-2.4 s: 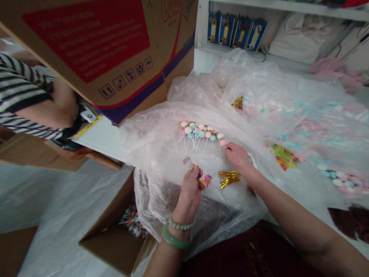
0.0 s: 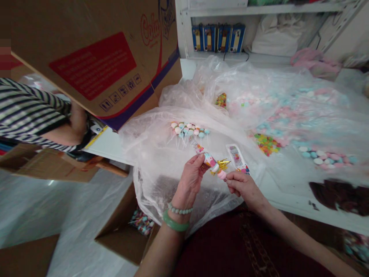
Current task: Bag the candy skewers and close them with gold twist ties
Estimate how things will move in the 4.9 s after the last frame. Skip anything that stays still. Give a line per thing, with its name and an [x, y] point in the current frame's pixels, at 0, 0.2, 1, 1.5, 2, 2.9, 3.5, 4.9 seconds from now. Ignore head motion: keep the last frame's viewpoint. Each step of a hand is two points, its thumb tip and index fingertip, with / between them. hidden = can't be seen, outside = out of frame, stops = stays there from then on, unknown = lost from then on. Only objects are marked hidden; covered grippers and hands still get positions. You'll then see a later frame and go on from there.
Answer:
printed clear candy bag: [204, 155] [200, 155] [202, 155] [199, 156] [199, 156] [202, 159] [202, 158] [197, 157]
left hand: [205, 154]/[207, 156] [203, 154]/[205, 156] [207, 157]/[208, 159] [206, 158]/[205, 158] [205, 158]/[204, 156] [213, 161]/[212, 162] [212, 159]/[214, 161] [204, 156]/[205, 156]

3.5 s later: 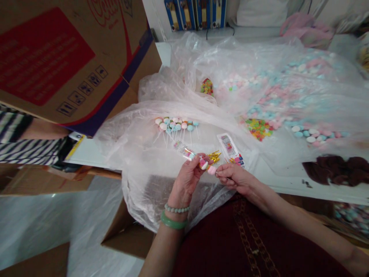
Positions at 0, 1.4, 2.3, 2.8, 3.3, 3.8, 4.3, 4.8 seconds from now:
printed clear candy bag: [190, 155] [185, 154] [189, 155] [191, 153] [192, 155] [192, 157] [194, 160] [218, 159]
marshmallow skewer with pink base: [203, 164] [204, 161] [207, 161] [206, 161] [205, 162] [204, 163] [207, 167] [225, 166]
left hand: [200, 155]/[204, 156] [193, 152]/[194, 152] [198, 155]/[198, 154] [200, 154]/[200, 152] [202, 156]/[203, 156] [197, 154]/[201, 157] [201, 161]/[204, 157] [228, 159]/[230, 162]
right hand: [217, 176]/[220, 176] [221, 171]/[221, 172] [222, 168]/[225, 170] [221, 173]/[222, 174] [222, 172]/[224, 177] [224, 176]/[222, 180] [228, 183]/[226, 186] [240, 180]/[242, 188]

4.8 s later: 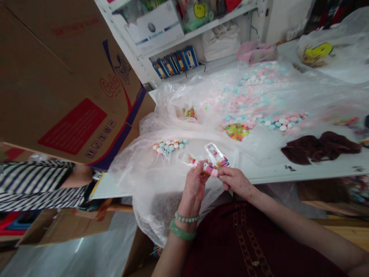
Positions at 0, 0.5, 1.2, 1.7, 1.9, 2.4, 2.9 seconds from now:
printed clear candy bag: [195, 163] [207, 171] [195, 177] [193, 170] [190, 173] [189, 176] [204, 167]
marshmallow skewer with pink base: [205, 168] [209, 172] [197, 177] [195, 171] [191, 173] [190, 176] [204, 168]
left hand: [201, 161]/[207, 164] [213, 170]/[217, 171] [202, 176]/[204, 175] [201, 169]/[206, 169] [198, 170]/[204, 173] [202, 176]/[207, 169] [207, 178]/[212, 185]
right hand: [219, 177]/[222, 183] [223, 181]/[224, 188] [215, 185]/[212, 176] [209, 177]/[205, 180] [206, 181]/[204, 182] [202, 179]/[202, 184] [199, 172]/[201, 170]

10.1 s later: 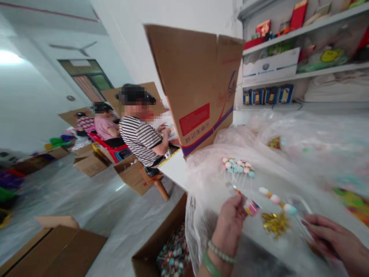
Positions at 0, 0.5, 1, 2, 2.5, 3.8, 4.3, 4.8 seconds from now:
printed clear candy bag: [244, 201] [250, 189] [246, 191] [264, 199] [260, 196] [266, 206] [264, 209] [269, 210]
marshmallow skewer with blue base: [280, 191] [297, 213] [292, 214] [287, 217] [280, 214] [285, 216] [277, 217] [288, 217]
left hand: [240, 194]/[242, 196] [248, 187]/[250, 189] [245, 189]/[247, 190] [269, 197]/[269, 203] [278, 206]/[273, 204] [262, 197]/[266, 198] [264, 200]/[268, 204] [268, 201]/[276, 208]

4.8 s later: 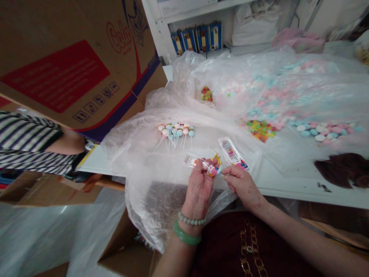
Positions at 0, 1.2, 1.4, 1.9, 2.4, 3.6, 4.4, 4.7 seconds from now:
printed clear candy bag: [201, 165] [202, 166] [201, 165] [199, 165] [203, 164] [208, 160] [202, 160] [207, 161]
left hand: [200, 158]/[205, 161] [199, 158]/[206, 160] [201, 158]/[205, 161] [204, 159]/[205, 162] [206, 158]/[210, 167] [221, 173]/[217, 165] [207, 156]/[208, 156] [213, 159]/[214, 157]
right hand: [224, 177]/[220, 176] [223, 179]/[215, 176] [225, 175]/[218, 171] [225, 174]/[220, 172] [226, 174]/[220, 173] [229, 172]/[222, 168] [224, 174]/[224, 173] [223, 177]/[226, 179]

